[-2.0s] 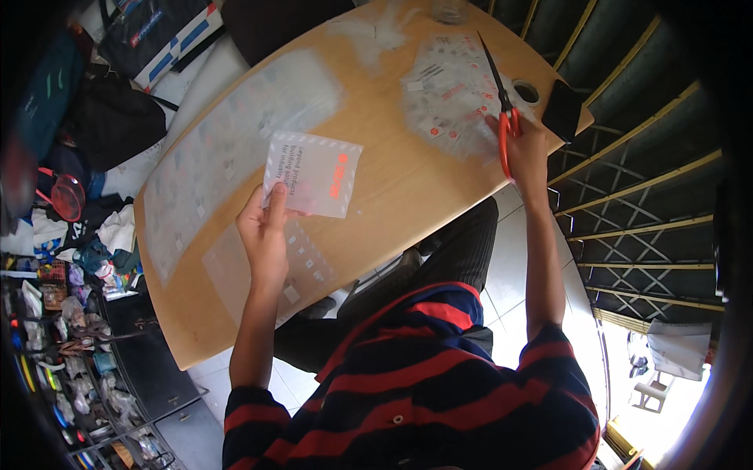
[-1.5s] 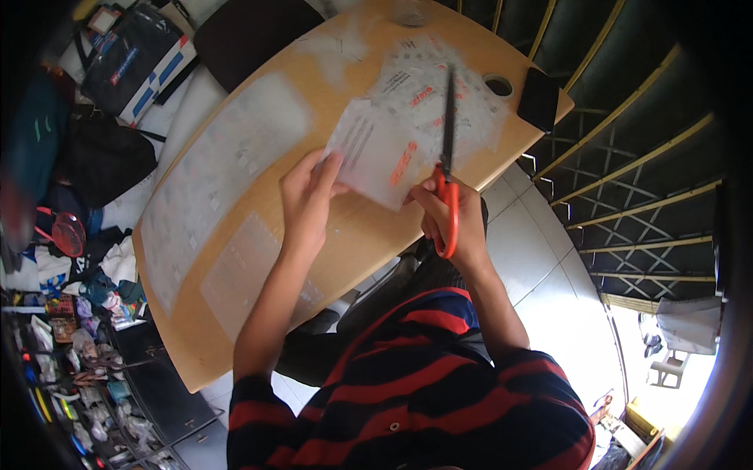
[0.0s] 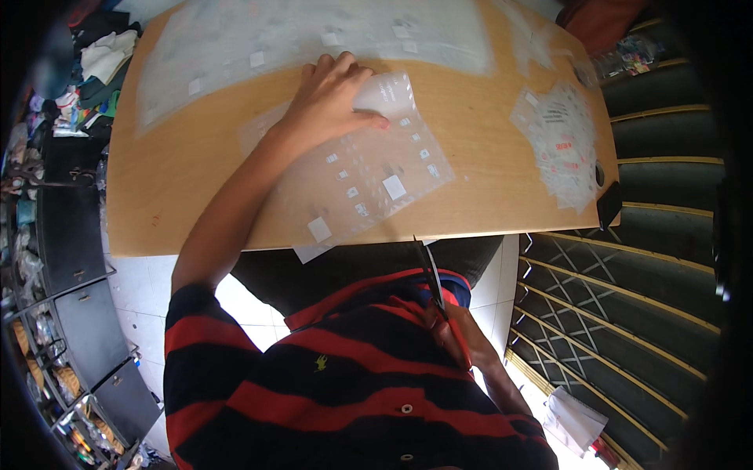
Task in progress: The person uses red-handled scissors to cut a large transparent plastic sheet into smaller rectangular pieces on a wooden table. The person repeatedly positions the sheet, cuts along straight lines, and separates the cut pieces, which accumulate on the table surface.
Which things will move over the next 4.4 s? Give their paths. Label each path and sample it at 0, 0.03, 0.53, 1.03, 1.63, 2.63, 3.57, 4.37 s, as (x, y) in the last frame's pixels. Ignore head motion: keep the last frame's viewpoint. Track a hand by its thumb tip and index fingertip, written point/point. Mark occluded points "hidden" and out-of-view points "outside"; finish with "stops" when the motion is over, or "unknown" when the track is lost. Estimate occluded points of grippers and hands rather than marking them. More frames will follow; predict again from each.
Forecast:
red-handled scissors: (441, 305) (441, 305) (434, 299) (434, 300) (417, 280) (501, 306) (425, 276) (451, 273)
large transparent plastic sheet: (347, 167) (347, 167) (335, 160) (312, 180) (339, 170) (366, 144) stops
left hand: (375, 124)/(369, 69) (373, 122)/(370, 72) (370, 106)/(363, 71) (336, 124)/(337, 79) (349, 126)/(339, 82) unknown
right hand: (432, 326)/(433, 324) (431, 325)/(434, 323) (424, 312)/(432, 312) (421, 312)/(427, 312) (410, 297)/(412, 297) (419, 325)/(419, 378) (423, 293)/(424, 290) (449, 291)/(451, 305)

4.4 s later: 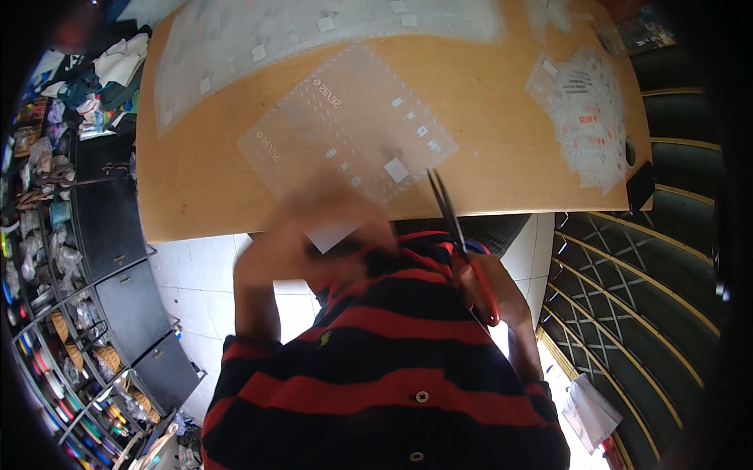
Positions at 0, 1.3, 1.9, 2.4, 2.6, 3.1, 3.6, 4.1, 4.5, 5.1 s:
red-handled scissors: (461, 250) (173, 196) (166, 207) (339, 174) (466, 213) (458, 269) (446, 257) (440, 249) stops
large transparent plastic sheet: (347, 141) (347, 141) (347, 141) (347, 141) (347, 141) (345, 153) (343, 156) (332, 160) (328, 162) (327, 164)
left hand: (357, 259)/(374, 211) outside/(481, 443) outside (434, 332)/(456, 321) (337, 160)/(332, 143) (346, 116)/(307, 63) (344, 116)/(314, 77) (345, 114)/(316, 81) (342, 114)/(308, 81) (340, 113)/(308, 81)
right hand: (456, 269)/(462, 282) (174, 247)/(184, 202) (162, 259)/(177, 217) (334, 215)/(346, 199) (449, 237)/(460, 237) (449, 283)/(463, 295) (437, 269)/(452, 287) (427, 261)/(441, 277) (428, 262)/(440, 277) (430, 260)/(446, 280)

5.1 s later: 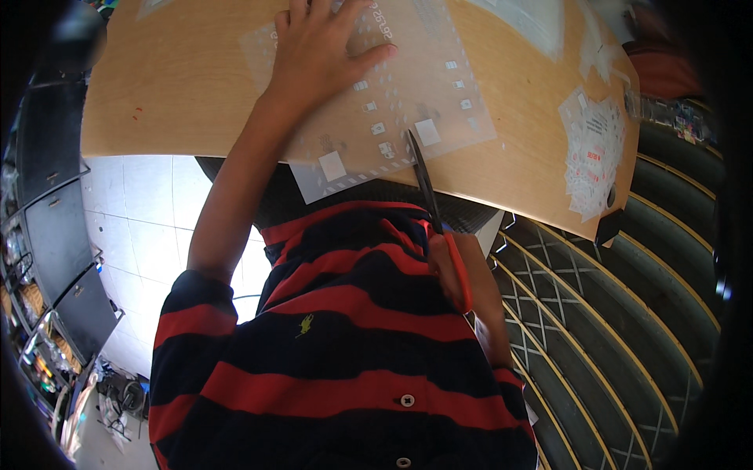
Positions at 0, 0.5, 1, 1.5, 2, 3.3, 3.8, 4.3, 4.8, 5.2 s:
red-handled scissors: (438, 228) (436, 225) (436, 228) (433, 232) (438, 243) (441, 226) (443, 218) (446, 212) (452, 208) (456, 197)
large transparent plastic sheet: (371, 96) (371, 95) (390, 119) (391, 119) (410, 141) (413, 145) (413, 142) (415, 141) (419, 140) (412, 129)
left hand: (384, 49)/(364, 1) (385, 48)/(364, 2) (409, 81)/(402, 34) (397, 102)/(388, 44) (411, 163)/(418, 102) (419, 173)/(419, 109) (420, 173)/(423, 110) (418, 179)/(426, 113) (421, 184)/(430, 121) (419, 186)/(435, 130)
right hand: (427, 238)/(432, 261) (422, 237)/(431, 267) (423, 240)/(428, 261) (420, 242)/(424, 264) (426, 255)/(430, 273) (437, 224)/(429, 268) (448, 212)/(430, 266) (453, 202)/(436, 266) (457, 200)/(445, 266) (471, 191)/(451, 253)

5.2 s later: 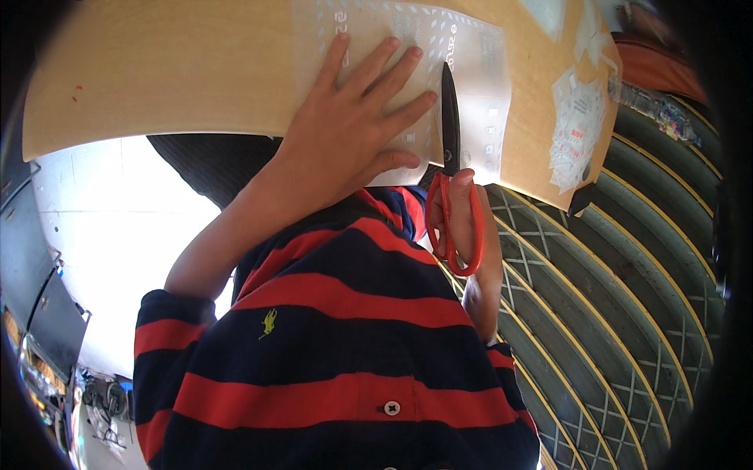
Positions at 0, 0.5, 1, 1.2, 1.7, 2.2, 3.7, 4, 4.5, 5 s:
red-handled scissors: (452, 172) (449, 207) (435, 197) (430, 193) (425, 176) (423, 170) (420, 158) (420, 156) (438, 149) (445, 137)
large transparent plastic sheet: (402, 94) (430, 107) (464, 106) (487, 98) (510, 85) (554, 88) (605, 101) (599, 95) (577, 90) (573, 83)
left hand: (412, 158)/(434, 98) (417, 109)/(433, 62) (428, 62)/(449, 9) (432, 57)/(445, 15) (446, 54)/(453, 40) (465, 39)/(460, 32) (491, 30)/(480, 25) (488, 27)/(473, 21) (481, 24)/(464, 18) (467, 22)/outside
right hand: (474, 168)/(442, 228) (460, 225)/(424, 247) (448, 217)/(410, 236) (433, 208)/(411, 230) (431, 191)/(406, 202) (415, 192)/(401, 194) (423, 179)/(381, 181) (425, 173)/(384, 178) (461, 165)/(401, 183) (470, 151)/(407, 179)

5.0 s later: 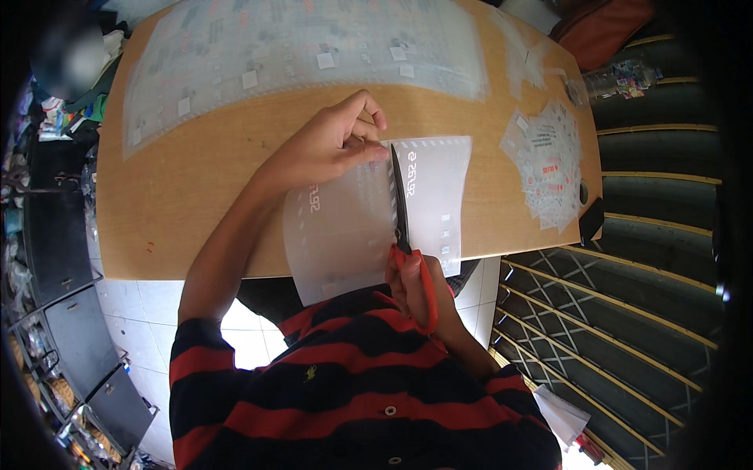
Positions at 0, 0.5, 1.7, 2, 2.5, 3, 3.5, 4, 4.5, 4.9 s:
red-handled scissors: (404, 244) (403, 237) (407, 226) (456, 256) (428, 309) (426, 312) (419, 307) (421, 305) (420, 305) (416, 300)
large transparent plastic sheet: (376, 217) (371, 215) (296, 182) (310, 173) stops
cut plastic piece with white square label: hidden hidden (421, 187) (412, 203) (377, 208) (379, 232) (380, 232) (380, 232) (383, 242) (387, 248)
left hand: (383, 152)/(377, 131) (380, 150)/(369, 129) (284, 100)/(286, 93) (384, 188)/(393, 160) (358, 256)/(373, 217) (365, 270)/(383, 252) (378, 275)/(393, 265) (381, 275)/(395, 269) (388, 285)/(399, 276) (393, 291)/(402, 282)
right hand: (413, 253)/(393, 282) (408, 239)/(396, 284) (399, 238)/(395, 267) (455, 265)/(434, 290) (423, 332)/(429, 331) (422, 333)/(424, 331) (412, 326)/(418, 329) (412, 324)/(416, 326) (418, 313)/(417, 328) (405, 314)/(409, 322)

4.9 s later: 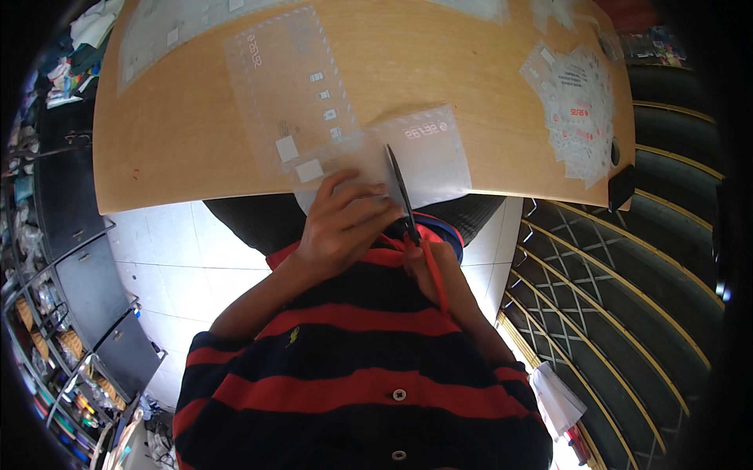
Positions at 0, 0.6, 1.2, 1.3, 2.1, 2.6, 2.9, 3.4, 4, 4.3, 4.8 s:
red-handled scissors: (416, 239) (412, 221) (409, 185) (443, 181) (554, 229) (529, 235) (472, 223) (435, 246) (418, 230) (431, 252) (451, 248)
large transparent plastic sheet: (289, 88) (289, 88) (289, 88) (289, 88) (289, 88) (289, 88) (282, 76) (311, 111) (347, 140) (308, 111) (318, 102)
cut plastic piece with white square label: (379, 168) (376, 174) (331, 139) (352, 137) (553, 111) hidden hidden hidden hidden hidden hidden
small plastic piece with red logo: hidden hidden (435, 141) (435, 141) (574, 66) (574, 93) stops
left hand: (385, 221)/(395, 209) (384, 242)/(396, 228) (359, 187)/(360, 177) (387, 185)/(390, 165) (549, 69)/(545, 43) (525, 91)/(534, 47) (299, 134)/(287, 93) (312, 193)/(332, 152) (333, 208)/(358, 184) (256, 165)/(278, 148) (374, 183)/(363, 149)
right hand: (402, 252)/(407, 264) (407, 227)/(403, 260) (411, 192)/(406, 223) (457, 192)/(426, 227) (567, 243)/(511, 231) (532, 254)/(491, 241) (477, 256)/(444, 233) (433, 268)/(426, 270) (431, 277)/(432, 283) (433, 277)/(436, 285) (453, 273)/(440, 279)

